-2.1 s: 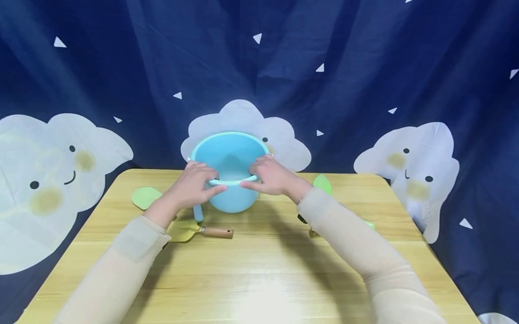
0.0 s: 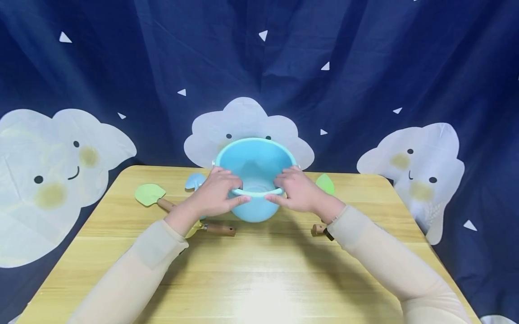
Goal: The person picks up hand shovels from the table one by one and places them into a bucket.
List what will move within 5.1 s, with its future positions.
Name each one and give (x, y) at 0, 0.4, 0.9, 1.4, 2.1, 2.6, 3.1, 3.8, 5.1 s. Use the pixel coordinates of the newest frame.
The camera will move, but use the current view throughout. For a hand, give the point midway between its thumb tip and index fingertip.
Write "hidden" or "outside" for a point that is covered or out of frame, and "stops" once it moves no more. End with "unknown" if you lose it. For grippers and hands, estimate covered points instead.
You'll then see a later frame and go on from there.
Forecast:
light blue plastic bucket: (255, 180) (257, 183) (259, 187) (259, 192) stops
left hand: (242, 199) (244, 203) (245, 209) (246, 215) (246, 218) (247, 217) (236, 197) (204, 178) (172, 199)
right hand: (273, 197) (275, 201) (278, 207) (279, 213) stops

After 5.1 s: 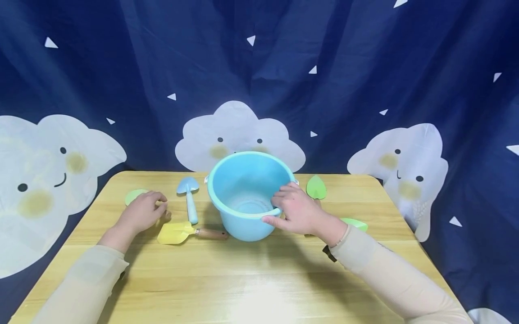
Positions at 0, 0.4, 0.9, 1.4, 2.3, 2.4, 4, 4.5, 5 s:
pale green shovel with wooden handle: (146, 203) (146, 203) (148, 203) (148, 203) (149, 203) (149, 203) (160, 200) (162, 195) (163, 191)
left hand: (163, 204) (163, 208) (166, 210) (161, 214) (160, 214) (160, 214) (166, 202) (165, 198) (169, 190)

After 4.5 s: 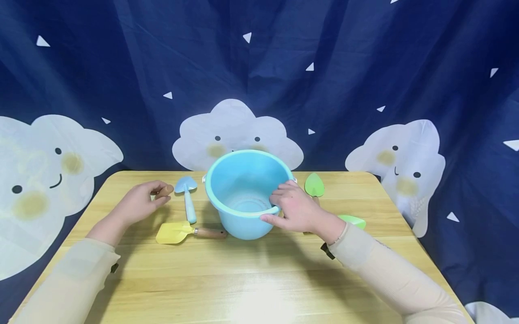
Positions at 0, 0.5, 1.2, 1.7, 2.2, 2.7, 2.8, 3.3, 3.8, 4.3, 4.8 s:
pale green shovel with wooden handle: (159, 195) (160, 192) (162, 193) (165, 193) (168, 189) (169, 184) (170, 183) (174, 177) (178, 173) (182, 166) hidden
left hand: (163, 198) (167, 190) (167, 184) (165, 184) (166, 181) (167, 176) (168, 174) (172, 165) (175, 159) (178, 149) unknown

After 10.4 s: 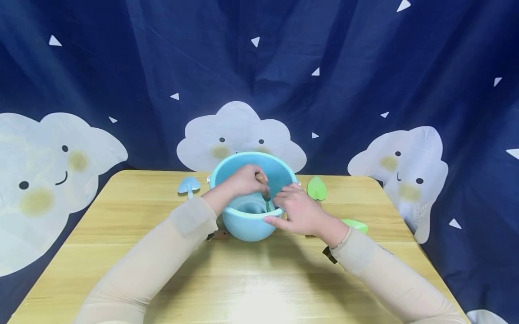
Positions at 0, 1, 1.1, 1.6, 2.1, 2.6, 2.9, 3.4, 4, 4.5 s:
pale green shovel with wooden handle: (267, 195) (253, 199) (252, 199) (249, 199) (249, 202) stops
left hand: (265, 188) (249, 196) (248, 197) (246, 198) (244, 200) (243, 203) (243, 203) (245, 202) (249, 196) (253, 191)

